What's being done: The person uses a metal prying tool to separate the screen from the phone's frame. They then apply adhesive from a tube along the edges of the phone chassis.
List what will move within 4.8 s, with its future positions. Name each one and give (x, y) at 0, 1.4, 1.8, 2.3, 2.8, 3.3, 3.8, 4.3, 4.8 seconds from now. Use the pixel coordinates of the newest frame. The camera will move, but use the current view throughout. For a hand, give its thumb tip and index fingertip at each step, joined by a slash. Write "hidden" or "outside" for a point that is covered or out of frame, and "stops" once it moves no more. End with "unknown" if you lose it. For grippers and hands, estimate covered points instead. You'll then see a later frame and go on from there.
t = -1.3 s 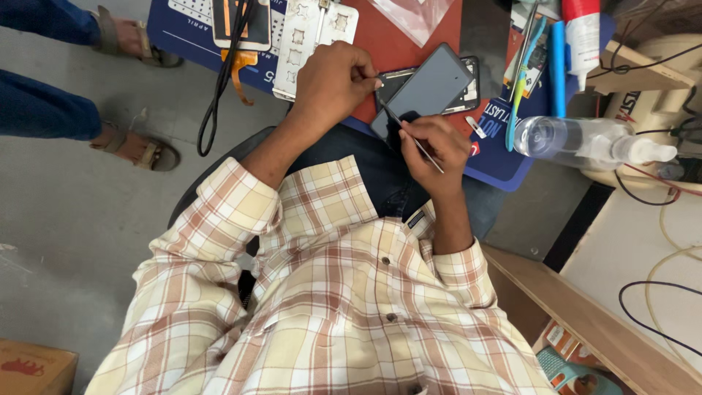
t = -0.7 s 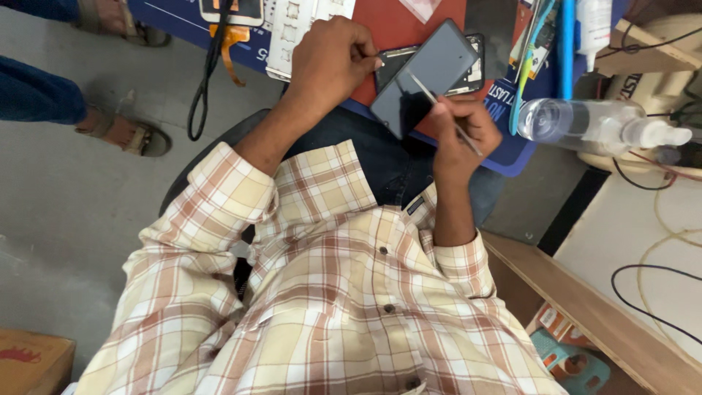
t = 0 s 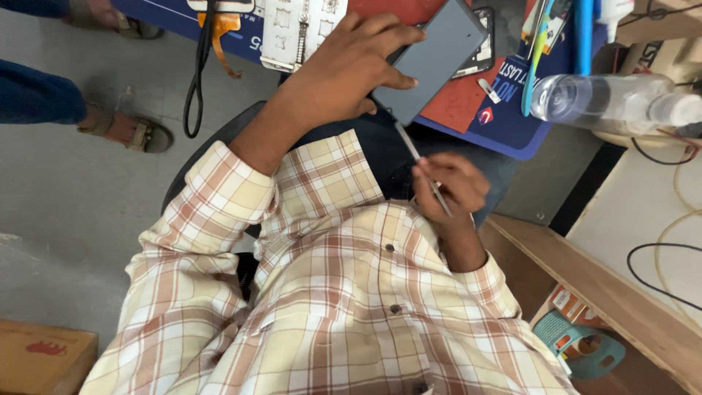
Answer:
metal prying tool: (422, 168) (420, 133) (417, 136) (412, 154) (405, 151) stops
left hand: (369, 113)/(415, 82) (385, 106)/(417, 74) (384, 108)/(414, 77) (386, 96)/(415, 76) (391, 92)/(416, 71) (382, 99)/(412, 74) (386, 95)/(413, 72) (391, 94)/(414, 71) (391, 102)/(416, 69)
right hand: (417, 163)/(425, 165) (430, 138)/(425, 130) (428, 140)/(423, 134) (407, 151)/(412, 152) (401, 150)/(404, 153) (402, 154)/(405, 154) (401, 152)/(405, 154) (393, 149)/(396, 156) (399, 151)/(398, 153)

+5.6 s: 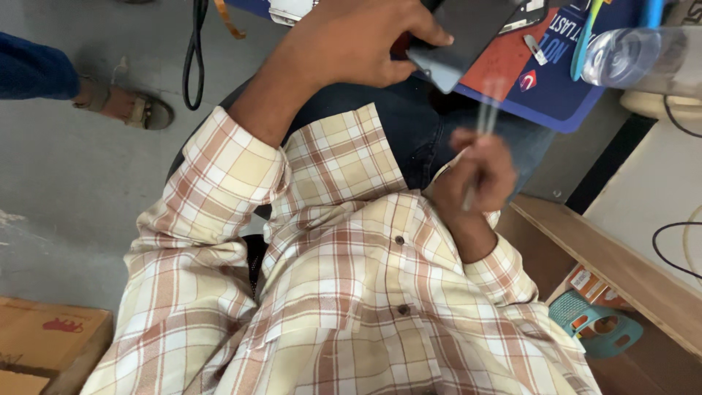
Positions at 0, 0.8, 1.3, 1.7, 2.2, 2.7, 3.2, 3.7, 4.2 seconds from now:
metal prying tool: (482, 143) (477, 36) (479, 26) (480, 28) outside (630, 75) (632, 149) (591, 193) (604, 209)
black phone screen: (462, 31) (442, 9) (447, 18) (449, 18) outside outside outside (531, 1) (539, 33)
blue phone chassis: (520, 15) outside outside outside outside (446, 26) (447, 92) (464, 72) (470, 93)
left hand: (409, 71)/(444, 35) (377, 51)/outside (378, 78)/outside (387, 40)/(439, 12) outside outside (473, 45)/(483, 12) (495, 92)/outside (488, 116)/(505, 33)
right hand: (475, 138)/(479, 137) (428, 74)/(459, 44) (441, 64)/(459, 40) (459, 59)/(463, 35) outside (638, 61)/(653, 6) (614, 158)/(659, 78) (578, 181)/(617, 146) (591, 173)/(617, 155)

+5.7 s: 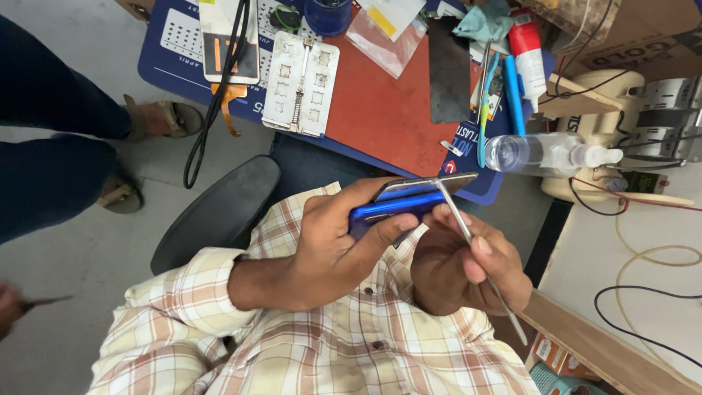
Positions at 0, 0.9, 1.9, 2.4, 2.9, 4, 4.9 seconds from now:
metal prying tool: (482, 261) (478, 251) (496, 248) (492, 249) (493, 261) (414, 214) (431, 135)
black phone screen: (426, 187) (419, 172) (421, 173) (418, 177) (419, 178) (371, 159) (386, 130)
blue phone chassis: (397, 216) (395, 210) (393, 203) (389, 207) (392, 209) (365, 199) (392, 125)
left hand: (412, 223)/(408, 184) (408, 209)/(401, 180) (408, 209)/(409, 174) (408, 204)/(400, 169) (406, 210)/(406, 180) (345, 170)/(364, 154) (354, 127)/(345, 93)
right hand: (477, 271)/(485, 242) (476, 260)/(480, 230) (497, 249)/(494, 214) (487, 236)/(486, 205) (476, 245)/(486, 211) (393, 242)/(403, 213) (398, 165)/(423, 152)

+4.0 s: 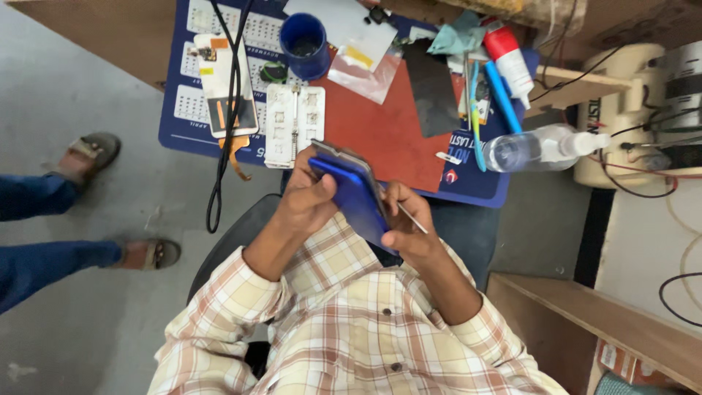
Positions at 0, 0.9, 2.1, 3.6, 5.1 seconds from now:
metal prying tool: (406, 212) (417, 134) (408, 102) (381, 110) (368, 145)
black phone screen: (353, 165) (372, 137) stops
blue phone chassis: (353, 203) (378, 131) (381, 119) stops
left hand: (325, 178)/(344, 161) (341, 138)/(329, 109) (344, 145)/(329, 116) (347, 142)/(342, 116) (346, 146)/(342, 118)
right hand: (388, 241)/(397, 212) (391, 168)/(411, 151) (396, 100)/(392, 100) (364, 108)/(360, 104) (363, 139)/(355, 132)

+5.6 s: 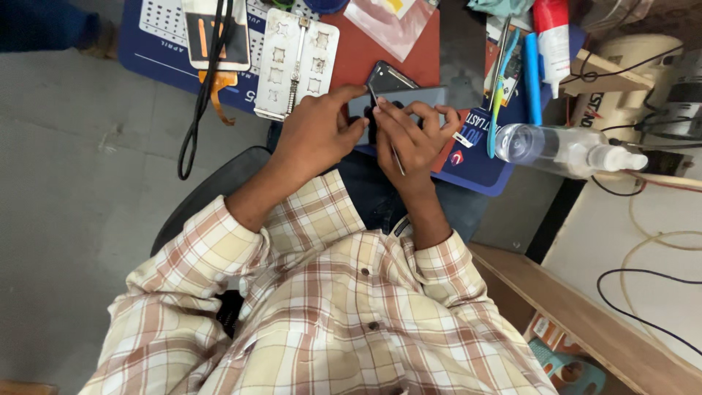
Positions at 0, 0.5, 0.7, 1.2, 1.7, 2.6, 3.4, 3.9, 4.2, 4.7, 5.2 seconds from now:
metal prying tool: (385, 129) (386, 126) (382, 130) (382, 129) (385, 130) (383, 129) (392, 131) (361, 119) (360, 111) (387, 135) (378, 136)
black phone screen: (400, 113) (401, 111) (400, 114) (397, 111) (398, 111) (397, 112) (410, 100) (369, 99) (367, 89) (403, 110) (399, 109)
left hand: (366, 124)/(364, 92) (364, 123)/(365, 90) (364, 124)/(364, 91) (362, 122)/(361, 91) (360, 120)/(364, 86) (362, 123)/(362, 86) (362, 121)/(363, 94) (331, 113)/(330, 87) (333, 108)/(328, 91) (352, 120)/(351, 88) (347, 124)/(347, 91)
right hand: (380, 120)/(376, 111) (390, 121)/(380, 105) (383, 122)/(376, 109) (383, 122)/(373, 110) (382, 116)/(375, 108) (382, 118)/(375, 110) (387, 120)/(378, 106) (354, 114)/(350, 99) (347, 111)/(344, 99) (370, 124)/(370, 112) (365, 119)/(368, 104)

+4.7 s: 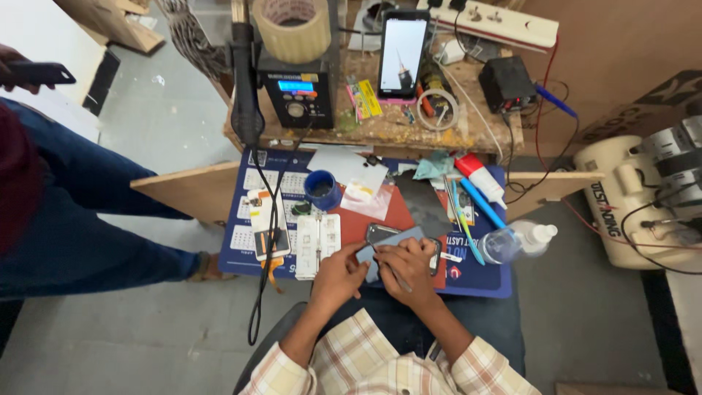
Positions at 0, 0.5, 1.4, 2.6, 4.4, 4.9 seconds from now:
metal prying tool: (392, 268) (385, 269) (428, 193) (430, 185) stops
black phone screen: (393, 250) (391, 250) (401, 255) (407, 250) (400, 249) (400, 249)
red and white adhesive tube: (480, 179) (480, 179) (480, 179) (480, 179) (468, 163) (468, 226)
left hand: (369, 264)/(366, 245) (367, 268)/(363, 248) (370, 269)/(363, 245) (376, 259)/(370, 233) (388, 139)/(374, 105) unknown
right hand: (381, 263)/(377, 257) (376, 262)/(374, 252) (436, 197)/(439, 190) (425, 279)/(441, 236) (462, 175)/(478, 159) (476, 241)/(485, 224)

